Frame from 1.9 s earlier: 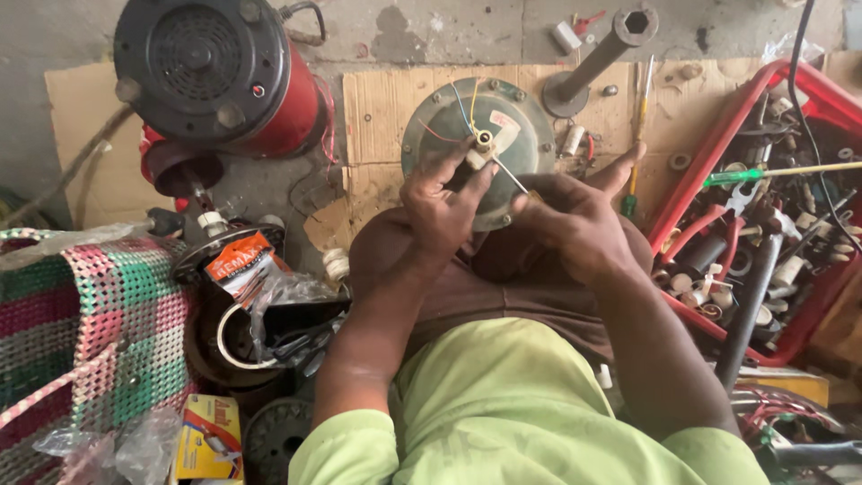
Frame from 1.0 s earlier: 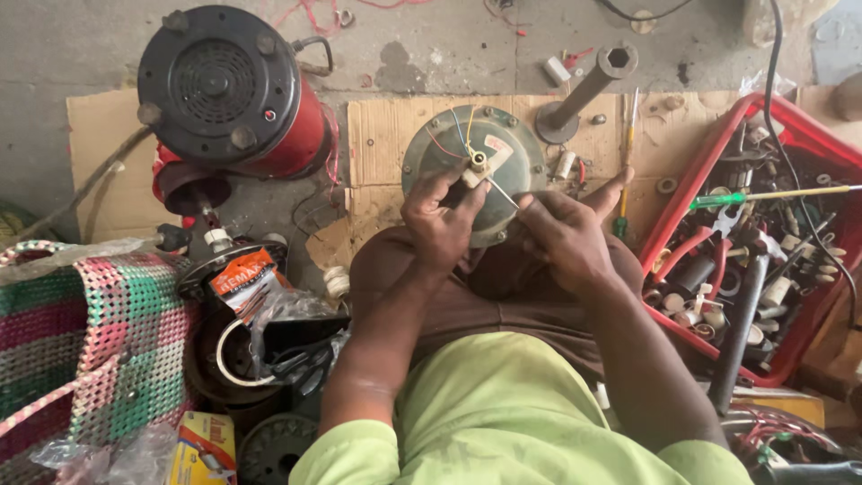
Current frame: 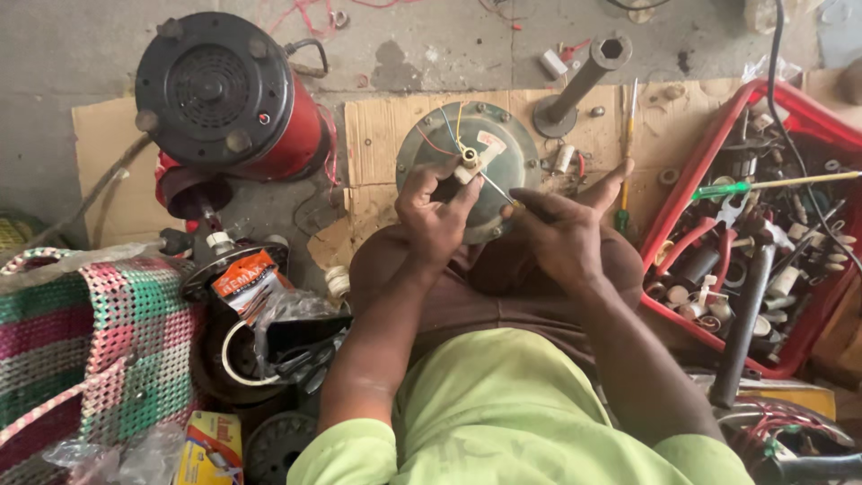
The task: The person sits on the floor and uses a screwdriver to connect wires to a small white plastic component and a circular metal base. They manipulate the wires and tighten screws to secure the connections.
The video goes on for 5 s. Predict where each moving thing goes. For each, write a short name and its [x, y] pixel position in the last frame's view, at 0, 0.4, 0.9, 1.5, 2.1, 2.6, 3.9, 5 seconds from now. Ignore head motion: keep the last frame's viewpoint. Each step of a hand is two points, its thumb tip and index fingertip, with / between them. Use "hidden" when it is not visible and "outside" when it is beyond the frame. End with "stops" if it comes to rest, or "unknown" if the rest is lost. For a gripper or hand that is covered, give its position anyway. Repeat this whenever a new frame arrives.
yellow-handled screwdriver: [513, 202] [513, 198] [506, 201] [500, 198] [511, 198] [505, 207] [497, 190] [494, 192]
left hand: [475, 179]/[458, 164] [475, 177]/[456, 164] [475, 177]/[457, 162] [469, 177]/[448, 162] [483, 170]/[463, 142] [481, 169]/[465, 141] [486, 162]/[474, 140] [488, 168]/[475, 143]
right hand: [518, 211]/[516, 195] [518, 202]/[521, 191] [513, 201]/[514, 196] [501, 198]/[496, 203] [512, 206]/[517, 196] [503, 196]/[500, 227] [506, 191]/[497, 192] [496, 208]/[494, 193]

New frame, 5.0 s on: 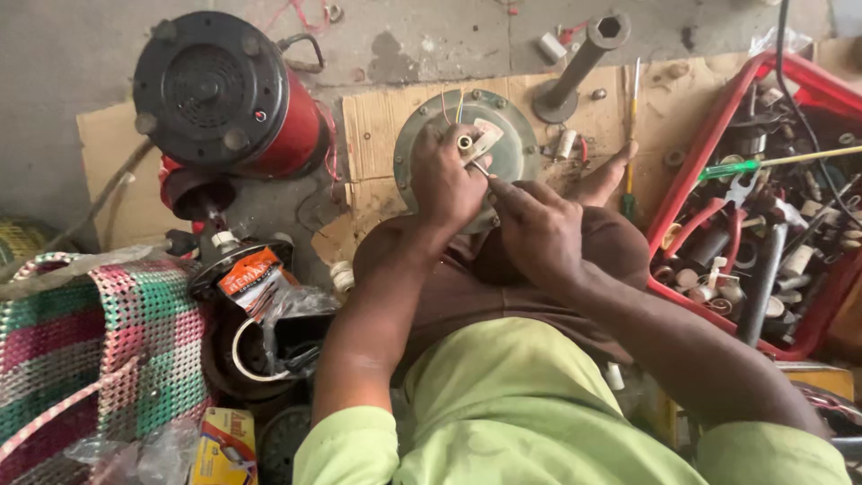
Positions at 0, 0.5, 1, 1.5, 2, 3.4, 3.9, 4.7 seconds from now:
yellow-handled screwdriver: [494, 181] [504, 189] [499, 180] [490, 190] [490, 203] [560, 66] hidden hidden
white cylindrical capacitor: [551, 47] [551, 47] [551, 47] [551, 47] hidden [545, 68] [503, 51] [419, 172]
left hand: [488, 157]/[474, 132] [485, 159]/[472, 138] [481, 152]/[470, 132] [485, 164]/[471, 146] [475, 170]/[464, 151] [489, 217]/[470, 184] [444, 194]/[434, 154] [401, 155]/[437, 166]
right hand: [497, 197]/[494, 182] [516, 186]/[513, 193] [502, 193]/[501, 169] [492, 206]/[489, 184] [503, 212]/[494, 208] [568, 48]/[579, 70] [488, 60]/[507, 35] [420, 209]/[429, 189]

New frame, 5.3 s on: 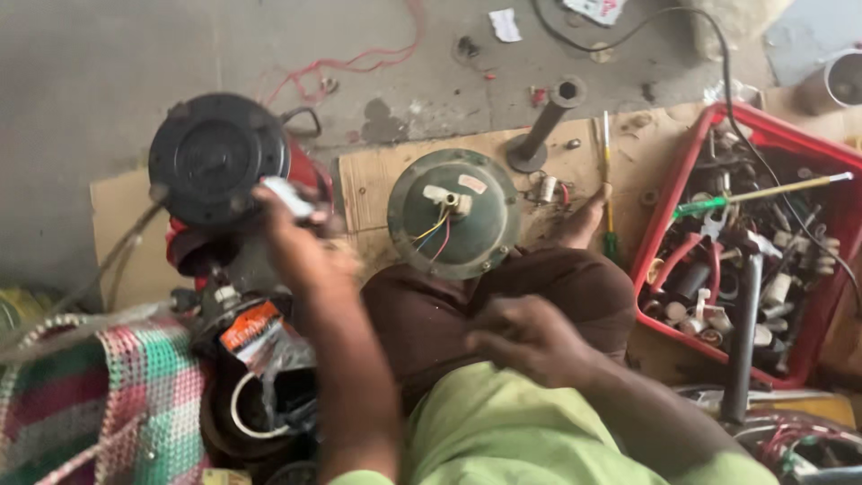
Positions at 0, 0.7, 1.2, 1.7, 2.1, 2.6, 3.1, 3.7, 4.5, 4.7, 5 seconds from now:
yellow-handled screwdriver: hidden hidden hidden hidden hidden [537, 255] [535, 275] hidden hidden [494, 255] [497, 248]
white cylindrical capacitor: [287, 198] [431, 212] [441, 194] [440, 197] [436, 203] [443, 205] [432, 207] [437, 213] stops
left hand: [258, 195]/[291, 193] [426, 215]/[422, 218] [446, 198]/[444, 203] [436, 211]/[439, 218] [422, 256]/[427, 245] [417, 259]/[423, 250] [444, 265]/[443, 252] [485, 252]/[484, 237] [490, 253]/[485, 244] [476, 253]/[481, 257] [471, 249]/[483, 259]
right hand: [476, 326]/[475, 329] [470, 220]/[469, 193] [471, 219]/[469, 191] [468, 214]/[471, 186] [453, 245]/[445, 221] [520, 218]/[517, 211] [513, 230]/[510, 228] [507, 254]/[508, 246] [514, 259]/[499, 244] [498, 254]/[495, 235] [485, 248]/[506, 232]

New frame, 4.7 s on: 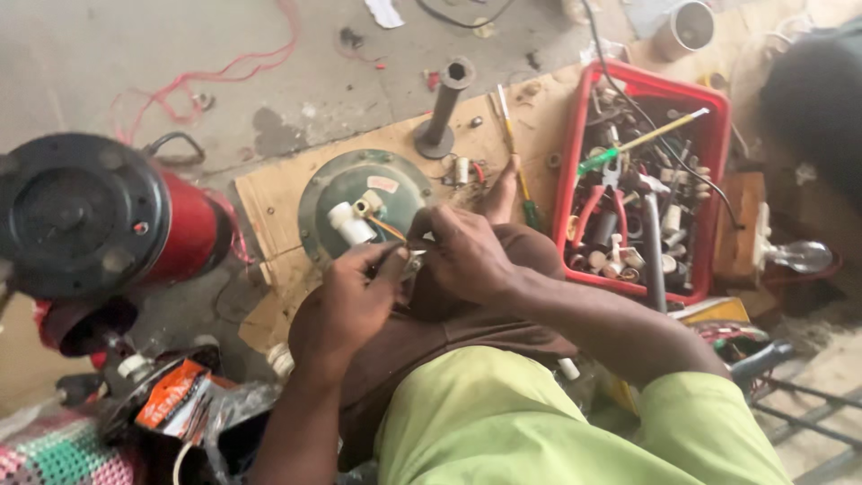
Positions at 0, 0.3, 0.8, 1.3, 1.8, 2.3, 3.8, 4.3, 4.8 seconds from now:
yellow-handled screwdriver: [423, 251] [425, 242] [462, 239] [449, 263] [455, 247] [457, 260] [467, 239] [439, 253] hidden
white cylindrical capacitor: [352, 225] [351, 227] [367, 220] [370, 218] [372, 217] [373, 219] [373, 215] [363, 215] [337, 217]
left hand: [404, 253]/[411, 255] [400, 248]/[414, 255] [412, 252]/[418, 243] [413, 248]/[420, 240] [416, 249]/[418, 238] [416, 246]/[420, 236] [417, 245]/[420, 237] [409, 253]/[404, 236] [363, 241]/[372, 222]
right hand: [427, 248]/[420, 231] [413, 245]/[430, 224] [431, 241]/[438, 236] [430, 254]/[420, 239] [431, 235]/[431, 244] [435, 251]/[426, 238] [443, 243]/[440, 248] [433, 251]/[418, 238] [383, 225]/[389, 227]

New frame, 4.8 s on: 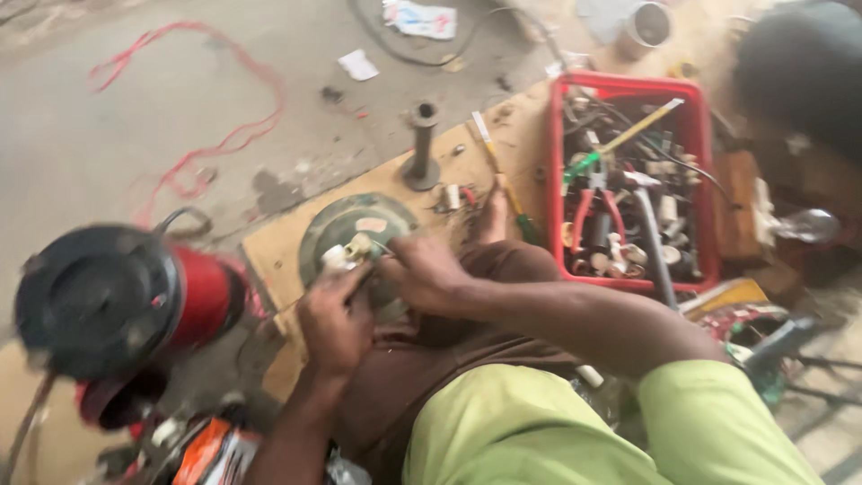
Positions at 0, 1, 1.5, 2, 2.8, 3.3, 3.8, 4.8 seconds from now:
yellow-handled screwdriver: hidden hidden [397, 245] [399, 262] [437, 241] [421, 244] [430, 242] [445, 240]
white cylindrical capacitor: [335, 261] [335, 255] [340, 250] [348, 246] [347, 246] [350, 244] [351, 240] [357, 236]
round green fan motor with wires: [358, 252] [363, 253] [362, 255] [367, 252] [369, 254] [368, 253] [367, 253] [377, 250]
left hand: [363, 280]/[369, 261] [360, 283]/[365, 266] [369, 268]/[369, 255] [376, 269]/[376, 263] [387, 261]/[385, 250] [389, 260]/[385, 246] [382, 254]/[381, 244] [392, 256]/[389, 248]
right hand: [381, 261]/[389, 262] [378, 270]/[388, 269] [379, 253]/[388, 241] [390, 251]/[397, 241] [408, 253]/[404, 244] [402, 248]/[400, 240] [399, 241]/[397, 230] [415, 237]/[408, 241]

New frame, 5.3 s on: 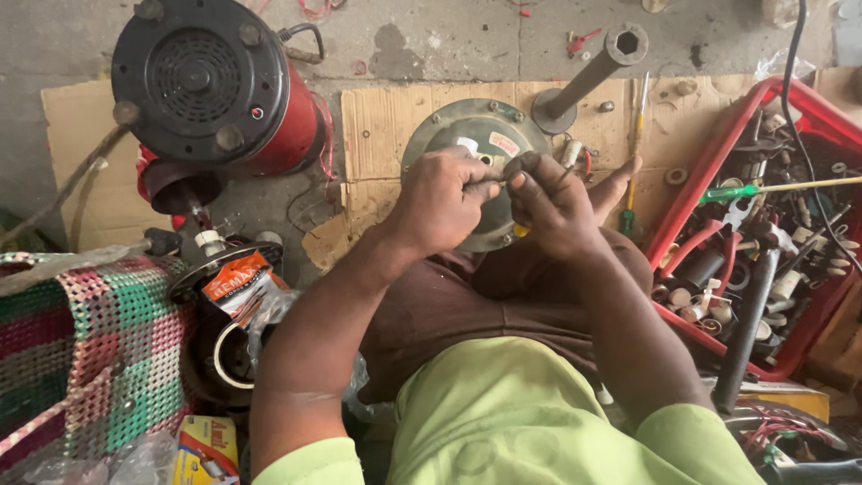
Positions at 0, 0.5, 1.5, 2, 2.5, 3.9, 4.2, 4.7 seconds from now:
yellow-handled screwdriver: [545, 195] [556, 204] [496, 242] hidden hidden hidden [540, 257] hidden
white cylindrical capacitor: [466, 147] [465, 142] [462, 160] [458, 169] [458, 172] [459, 165] [458, 165] [442, 167]
left hand: [495, 188]/[498, 177] [482, 177]/[484, 157] [444, 227]/[452, 218] [492, 226]/[492, 211] [496, 231]/[498, 221] [486, 235]/[490, 225] [488, 232]/[491, 226] [469, 228]/[474, 227]
right hand: [518, 181]/[510, 182] [554, 174]/[538, 177] [482, 207]/[475, 208] [506, 231]/[512, 217] [513, 235]/[516, 223] [542, 225]/[535, 207] [510, 239]/[510, 222] [496, 223]/[492, 226]

